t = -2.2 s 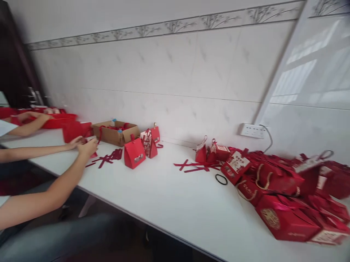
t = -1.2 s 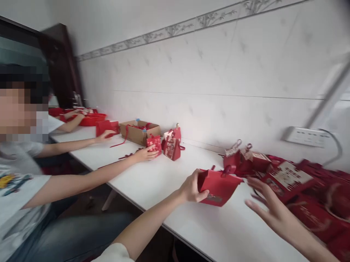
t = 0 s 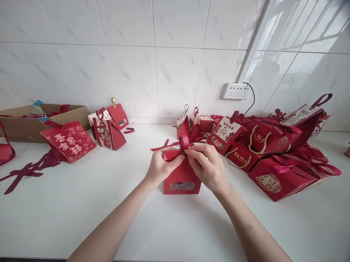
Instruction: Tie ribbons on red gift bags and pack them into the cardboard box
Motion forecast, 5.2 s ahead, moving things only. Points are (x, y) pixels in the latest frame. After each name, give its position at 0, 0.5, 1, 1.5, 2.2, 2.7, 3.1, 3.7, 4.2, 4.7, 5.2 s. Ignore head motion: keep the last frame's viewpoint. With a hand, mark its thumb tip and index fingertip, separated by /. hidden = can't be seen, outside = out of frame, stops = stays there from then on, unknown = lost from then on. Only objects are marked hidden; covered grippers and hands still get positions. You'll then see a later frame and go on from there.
red gift bag with window and ribbon loop: (182, 172) (183, 173) (183, 174) (185, 180) (188, 183) (177, 170) (187, 187) (200, 210) (190, 182) (185, 178) (185, 178)
left hand: (185, 155)/(184, 155) (184, 156)/(185, 158) (183, 154)/(183, 160) (185, 163)/(188, 163) (192, 164)/(190, 169) (176, 150)/(176, 153) (162, 144)/(162, 140) (170, 146)/(172, 154) (176, 153)/(168, 156) (184, 160)/(184, 161) (183, 159)/(183, 166)
right hand: (192, 154)/(185, 152) (191, 156)/(188, 153) (192, 156)/(191, 152) (191, 164)/(187, 158) (194, 157)/(194, 161) (188, 164)/(196, 156) (193, 158)/(188, 160) (193, 170)/(186, 171) (193, 157)/(188, 153) (191, 156)/(195, 159) (192, 160)/(193, 160)

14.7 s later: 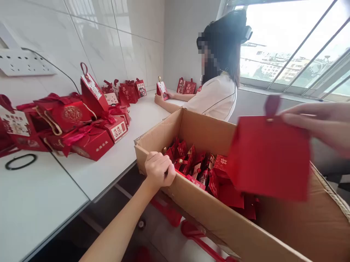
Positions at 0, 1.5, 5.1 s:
left hand: (171, 165)/(168, 175) (168, 137)/(166, 132) unknown

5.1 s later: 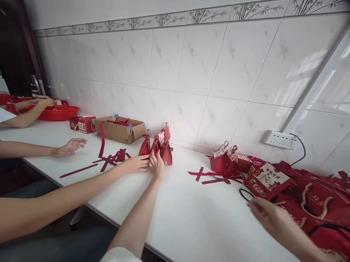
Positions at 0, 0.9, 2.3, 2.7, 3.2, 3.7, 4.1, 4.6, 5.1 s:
red gift bag with window and ribbon loop: (145, 147) (152, 148) (226, 190) (236, 203) (239, 203) (241, 205) (240, 207) stops
left hand: (164, 161)/(161, 149) (156, 151)/(151, 146) (217, 190)/(212, 181) (220, 195)/(222, 185) (234, 183)/(229, 175) (238, 188)/(232, 185) (238, 188)/(233, 187) stops
right hand: (185, 205)/(192, 202) (210, 204)/(209, 212) (254, 186)/(242, 184) (247, 186)/(244, 188) (246, 184)/(243, 188) (247, 187)/(242, 187) (248, 188)/(243, 189) stops

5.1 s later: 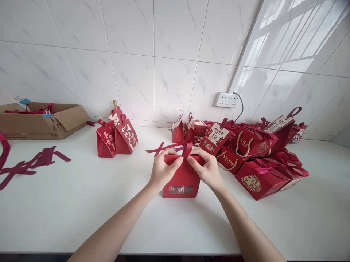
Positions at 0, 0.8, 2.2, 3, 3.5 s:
left hand: (181, 157)/(178, 159) (179, 157)/(173, 156) (173, 159)/(170, 158) (174, 159)/(171, 162) (175, 157)/(169, 161)
right hand: (189, 156)/(185, 157) (188, 155)/(189, 153) (186, 170)/(183, 161) (234, 149)/(207, 146) (338, 157)/(282, 137)

